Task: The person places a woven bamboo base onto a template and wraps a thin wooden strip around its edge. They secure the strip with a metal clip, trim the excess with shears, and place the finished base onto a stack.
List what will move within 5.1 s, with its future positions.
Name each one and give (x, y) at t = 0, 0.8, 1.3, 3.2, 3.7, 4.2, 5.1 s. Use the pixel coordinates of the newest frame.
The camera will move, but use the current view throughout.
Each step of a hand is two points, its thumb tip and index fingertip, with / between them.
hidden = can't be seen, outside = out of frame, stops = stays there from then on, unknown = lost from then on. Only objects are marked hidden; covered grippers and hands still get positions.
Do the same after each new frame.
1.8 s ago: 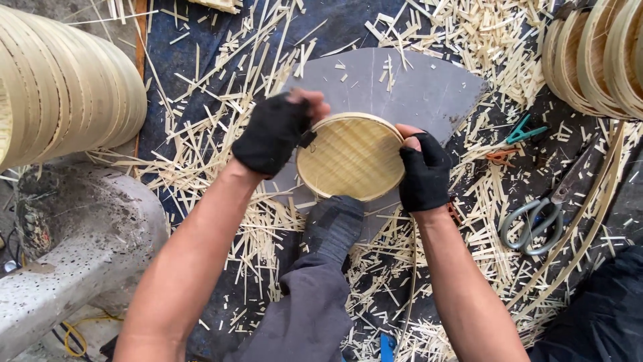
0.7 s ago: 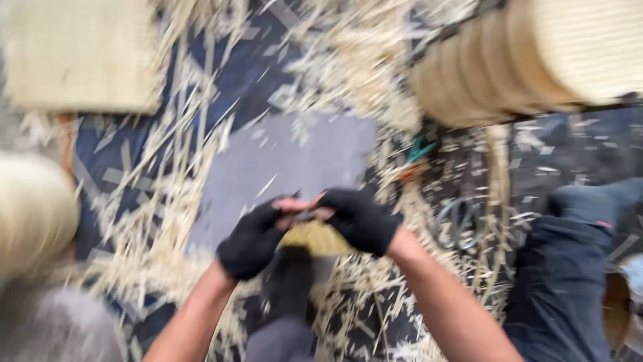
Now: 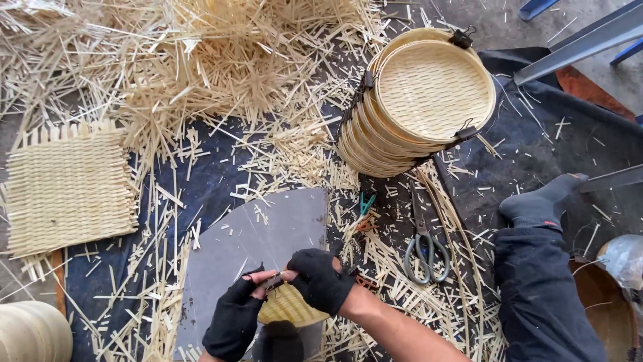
round woven bamboo base with clipped rim: (289, 300) (329, 82) (401, 79) hidden hidden hidden hidden
round woven bamboo base: hidden hidden hidden outside outside outside (178, 284)
thin bamboo rim strip: hidden hidden hidden (355, 229) (321, 232) (357, 245) hidden
left hand: (263, 290)/(271, 276) (271, 116)/(267, 94) (353, 80)/(348, 78) outside outside outside (109, 265)/(109, 251)
right hand: (285, 277)/(289, 277) (517, 173)/(522, 157) (535, 230)/(540, 219) (374, 244)/(375, 231) (328, 236)/(329, 223) (340, 227)/(337, 223) (371, 221)/(369, 214)

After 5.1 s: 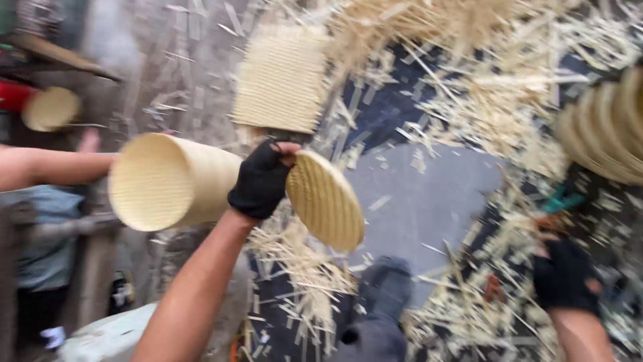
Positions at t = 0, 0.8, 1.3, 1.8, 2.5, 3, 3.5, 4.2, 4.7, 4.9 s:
round woven bamboo base: (325, 199) (389, 203) (395, 219) (399, 224) (401, 224) (399, 225) (400, 224) (397, 227) (389, 226) (390, 226)
thin bamboo rim strip: hidden (477, 334) (481, 219) (506, 209) (439, 205) (470, 246) (463, 241) (443, 214) (418, 194) (417, 196)
black metal binder clip: hidden hidden hidden hidden hidden hidden hidden (449, 231) (393, 184) (393, 186)
left hand: (291, 159)/(295, 150) (371, 164)/(370, 164) (383, 185)/(385, 183) (384, 190)/(393, 186) (387, 194)/(390, 185) (388, 189)/(386, 185) (390, 191)/(390, 186) (388, 190)/(387, 186) (383, 193)/(385, 187) (383, 193)/(384, 187)
right hand: (539, 250)/(540, 241) (481, 297)/(483, 290) (455, 205)/(445, 198) (451, 208)/(440, 198) (435, 207)/(446, 201) (559, 219)/(562, 219) (488, 275)/(489, 264) (456, 236)/(458, 233) (400, 191)/(399, 180) (401, 190)/(397, 182)

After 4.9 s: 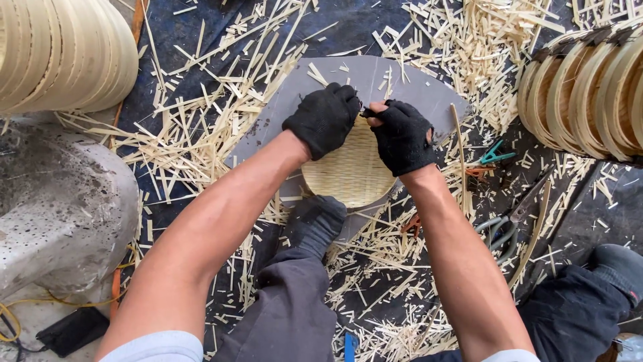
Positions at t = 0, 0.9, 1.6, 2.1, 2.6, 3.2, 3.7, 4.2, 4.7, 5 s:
round woven bamboo base: (350, 160) (367, 162) (369, 160) (374, 168) (369, 160) (373, 163) (371, 158) (375, 170) stops
thin bamboo rim strip: (387, 129) (499, 138) (403, 122) (502, 184) (418, 215) (402, 122) (412, 127) (388, 126) (412, 133) (396, 121)
black metal binder clip: (367, 112) hidden hidden hidden hidden hidden hidden (385, 213) (384, 211) (410, 201)
left hand: (347, 117)/(350, 109) (372, 119)/(368, 109) (359, 122)/(358, 116) (370, 122)/(375, 110) (363, 117)/(370, 102) (372, 119)/(379, 108) (366, 119)/(373, 108) (377, 120)/(376, 107) (370, 121)/(376, 106) (360, 131)/(360, 117)
right hand: (374, 119)/(373, 107) (411, 121)/(413, 118) (403, 128)/(408, 129) (397, 125)/(399, 121) (413, 152)/(417, 152) (411, 134)/(412, 131) (416, 151)/(416, 156) (397, 122)/(399, 120) (419, 165)/(426, 153) (416, 136)/(418, 137)

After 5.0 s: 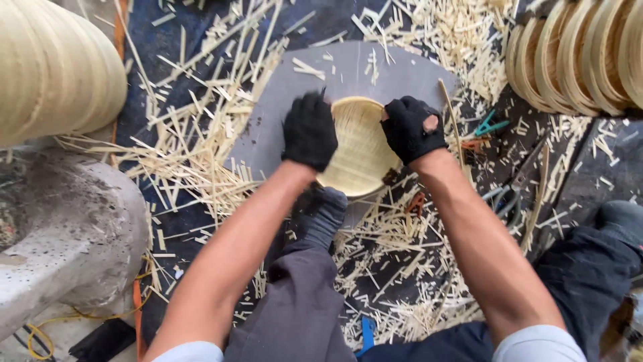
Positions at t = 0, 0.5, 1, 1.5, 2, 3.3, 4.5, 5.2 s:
round woven bamboo base: (354, 147) (350, 147) (351, 144) (349, 147) (348, 142) (346, 142) (343, 143) (346, 133)
black metal binder clip: (391, 177) (392, 158) hidden hidden hidden hidden (364, 105) (396, 133)
left hand: (334, 114)/(332, 100) (343, 100)/(344, 90) (332, 113)/(335, 94) (340, 103)/(341, 93) (335, 104)/(339, 88) (341, 101)/(342, 90) (305, 183)/(300, 120) (303, 126)/(304, 112)
right hand: (389, 113)/(391, 113) (387, 117)/(391, 116) (383, 112)/(384, 113) (368, 103)/(367, 100) (379, 118)/(392, 116) (372, 111)/(384, 107) (376, 180)/(389, 128) (387, 171)/(396, 156)

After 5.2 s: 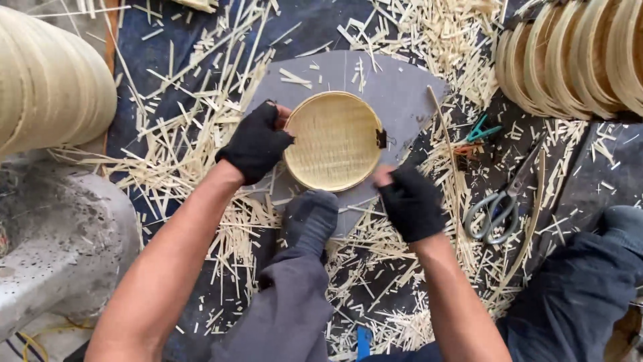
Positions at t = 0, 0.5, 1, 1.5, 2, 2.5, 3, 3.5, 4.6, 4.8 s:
round woven bamboo base: (333, 141) (344, 154) (334, 135) (352, 111) (324, 147) (332, 148) (343, 166) (346, 159) (336, 144) (337, 145)
black metal binder clip: (382, 139) (357, 156) (329, 175) (328, 159) (328, 142) (327, 124) (345, 150) (364, 134) (352, 99) (352, 103)
left hand: (289, 136)/(290, 121) (318, 128)/(320, 118) (297, 113)/(301, 99) (304, 107)/(306, 85) (307, 124)/(308, 109) (298, 135)/(305, 113) (326, 151)/(338, 135) (325, 135)/(329, 120) (301, 180)/(296, 120) (305, 176)/(302, 117)
right hand: (372, 178)/(381, 162) (361, 116)/(360, 115) (382, 109)/(387, 84) (398, 96)/(390, 93) (340, 114)/(335, 112) (382, 139)/(378, 117) (364, 148)/(354, 139) (377, 136)/(369, 122) (370, 183)/(380, 118) (370, 179)/(382, 119)

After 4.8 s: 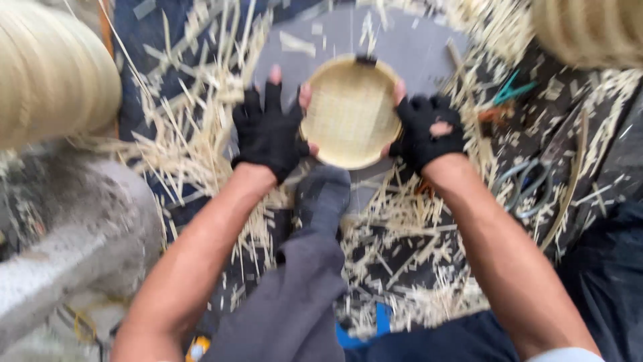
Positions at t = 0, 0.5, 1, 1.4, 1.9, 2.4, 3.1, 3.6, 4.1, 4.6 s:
round woven bamboo base: (351, 112) (343, 112) (346, 107) (353, 121) (365, 131) (473, 204) outside outside hidden hidden
thin bamboo strip: (472, 116) (472, 116) (472, 116) hidden hidden hidden hidden hidden (510, 189) (486, 167)
left hand: (315, 148)/(308, 81) (305, 90)/(301, 65) (324, 68)/(325, 58) (329, 76)/(336, 75) (319, 114)/(321, 99) (352, 145)/(359, 111) (359, 149)/(364, 132) (356, 134)/(363, 119) (357, 131)/(366, 115) (341, 133)/(360, 111)
right hand: (387, 148)/(401, 78) (388, 77)/(398, 64) (375, 73)/(377, 66) (405, 85)/(410, 77) (447, 123)/(440, 114) (606, 244)/outside unknown

